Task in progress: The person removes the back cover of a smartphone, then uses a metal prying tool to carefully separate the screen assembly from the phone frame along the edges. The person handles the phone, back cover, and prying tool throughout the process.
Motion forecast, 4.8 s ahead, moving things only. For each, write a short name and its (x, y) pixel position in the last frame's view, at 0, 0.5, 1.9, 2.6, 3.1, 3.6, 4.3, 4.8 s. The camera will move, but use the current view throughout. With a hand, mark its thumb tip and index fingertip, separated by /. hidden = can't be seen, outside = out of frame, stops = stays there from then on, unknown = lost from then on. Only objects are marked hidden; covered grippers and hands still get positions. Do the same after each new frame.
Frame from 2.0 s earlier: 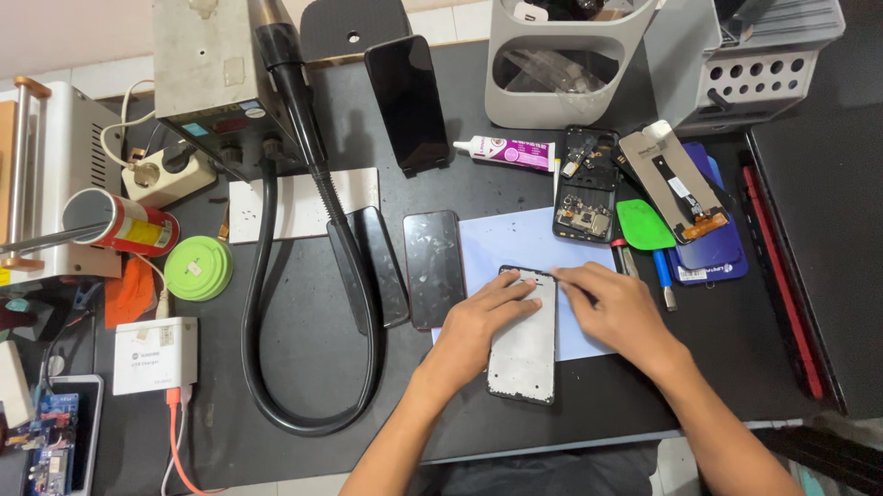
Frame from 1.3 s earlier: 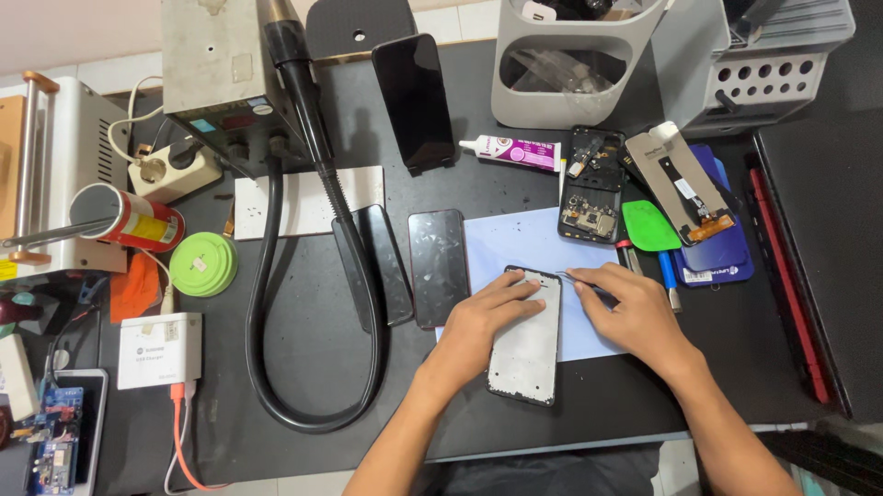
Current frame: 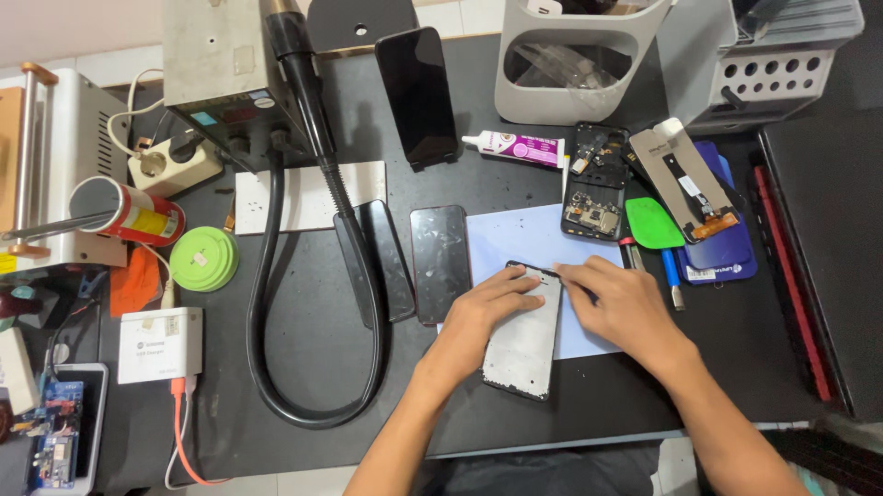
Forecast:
curved metal tweezers (prying tool): (582, 287) (586, 282) (589, 288) (571, 284) (558, 278) stops
right hand: (571, 281)/(558, 267) (571, 280)/(563, 268) (572, 284)/(565, 270) (559, 280)/(550, 264) (542, 275)/(536, 261) (532, 271)/(530, 263) (539, 275)/(541, 266) (534, 274)/(535, 271)

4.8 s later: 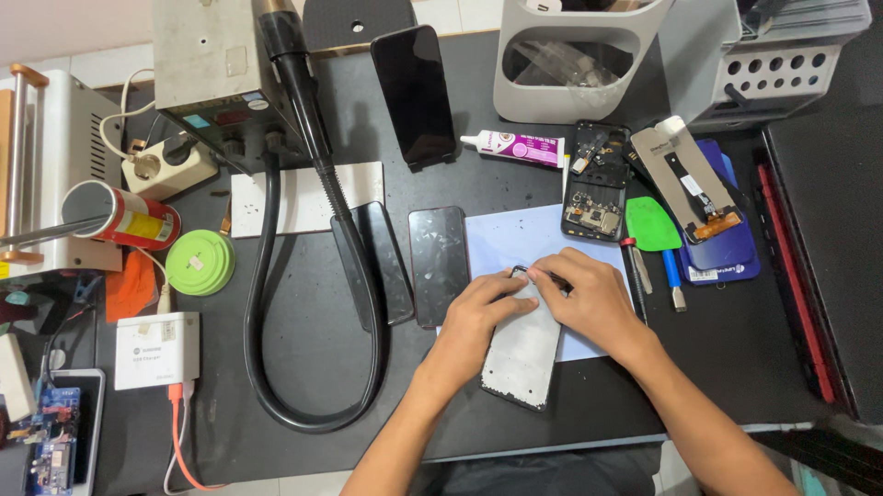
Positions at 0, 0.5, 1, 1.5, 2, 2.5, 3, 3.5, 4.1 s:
phone frame with silver plate: (523, 338) (523, 338) (521, 337) (523, 339) (526, 343) (525, 344) (529, 349) (526, 349) (519, 273)
curved metal tweezers (prying tool): (556, 280) (555, 283) (554, 281) (551, 267) (536, 266) (542, 259) (604, 236) (573, 266) (598, 242)
left hand: (513, 316)/(532, 300) (510, 316)/(530, 300) (509, 315)/(531, 299) (511, 319)/(533, 302) (514, 328)/(539, 310) (514, 327)/(538, 312) (518, 334)/(539, 320) (516, 333)/(538, 323) (523, 319)/(483, 254)
right hand: (534, 275)/(535, 271) (539, 277)/(536, 269) (534, 272)/(534, 269) (531, 273)/(536, 250) (529, 272)/(532, 265) (537, 268)/(542, 257) (589, 240)/(588, 244) (544, 276)/(549, 270) (577, 242)/(573, 248)

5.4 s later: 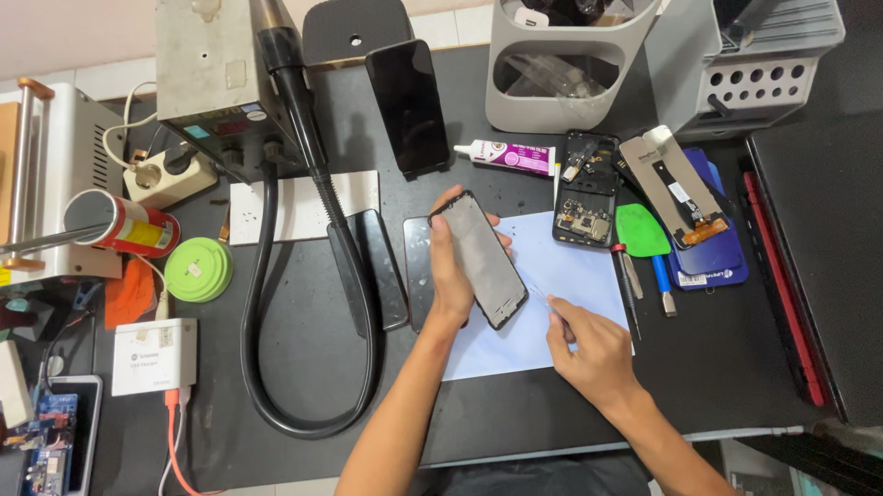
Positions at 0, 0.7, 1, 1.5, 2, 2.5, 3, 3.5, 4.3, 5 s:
left hand: (435, 219)/(462, 187) (467, 218)/(462, 186) (474, 224)/(463, 189) stops

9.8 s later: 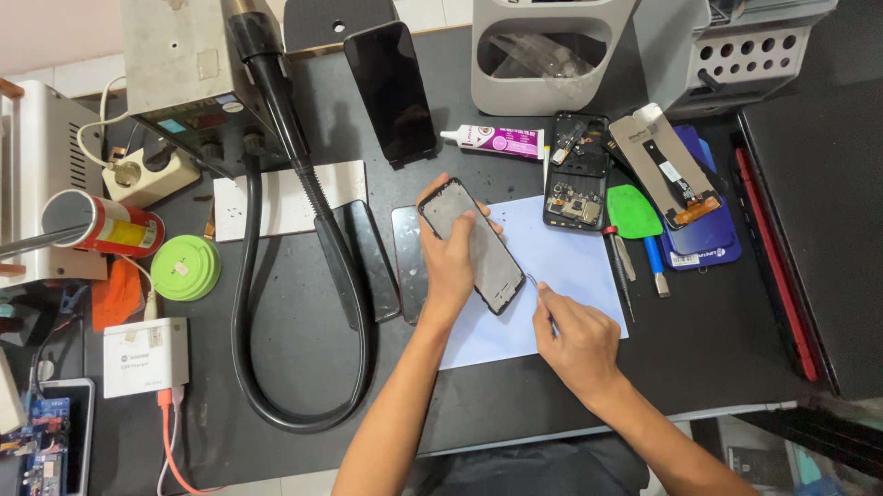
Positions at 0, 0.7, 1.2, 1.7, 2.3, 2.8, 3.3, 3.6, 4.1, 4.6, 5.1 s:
curved metal tweezers (prying tool): (549, 311) (550, 310) (550, 305) (550, 303) (561, 292) (559, 298) (551, 303) stops

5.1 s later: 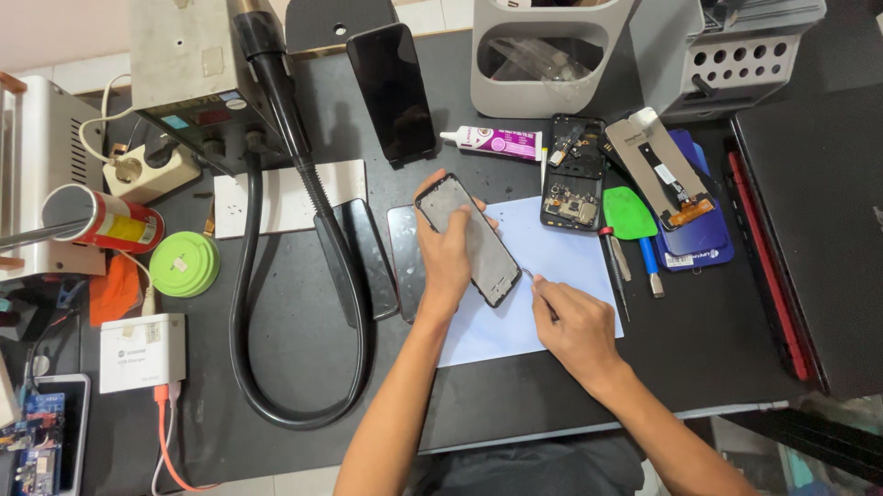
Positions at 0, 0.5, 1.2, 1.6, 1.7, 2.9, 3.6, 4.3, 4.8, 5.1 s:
curved metal tweezers (prying tool): (546, 300) (545, 298) (542, 296) (542, 290) (542, 290) (546, 263) (543, 250) (528, 250) (553, 281) (550, 281)
right hand: (535, 287)/(538, 288) (535, 285)/(534, 278) (530, 282)/(531, 276) (528, 279)/(533, 278) (528, 279)/(532, 276) (530, 266)/(540, 249) (528, 254)/(539, 253) (510, 256)/(523, 247) (538, 276)/(532, 262) (535, 273)/(525, 260)

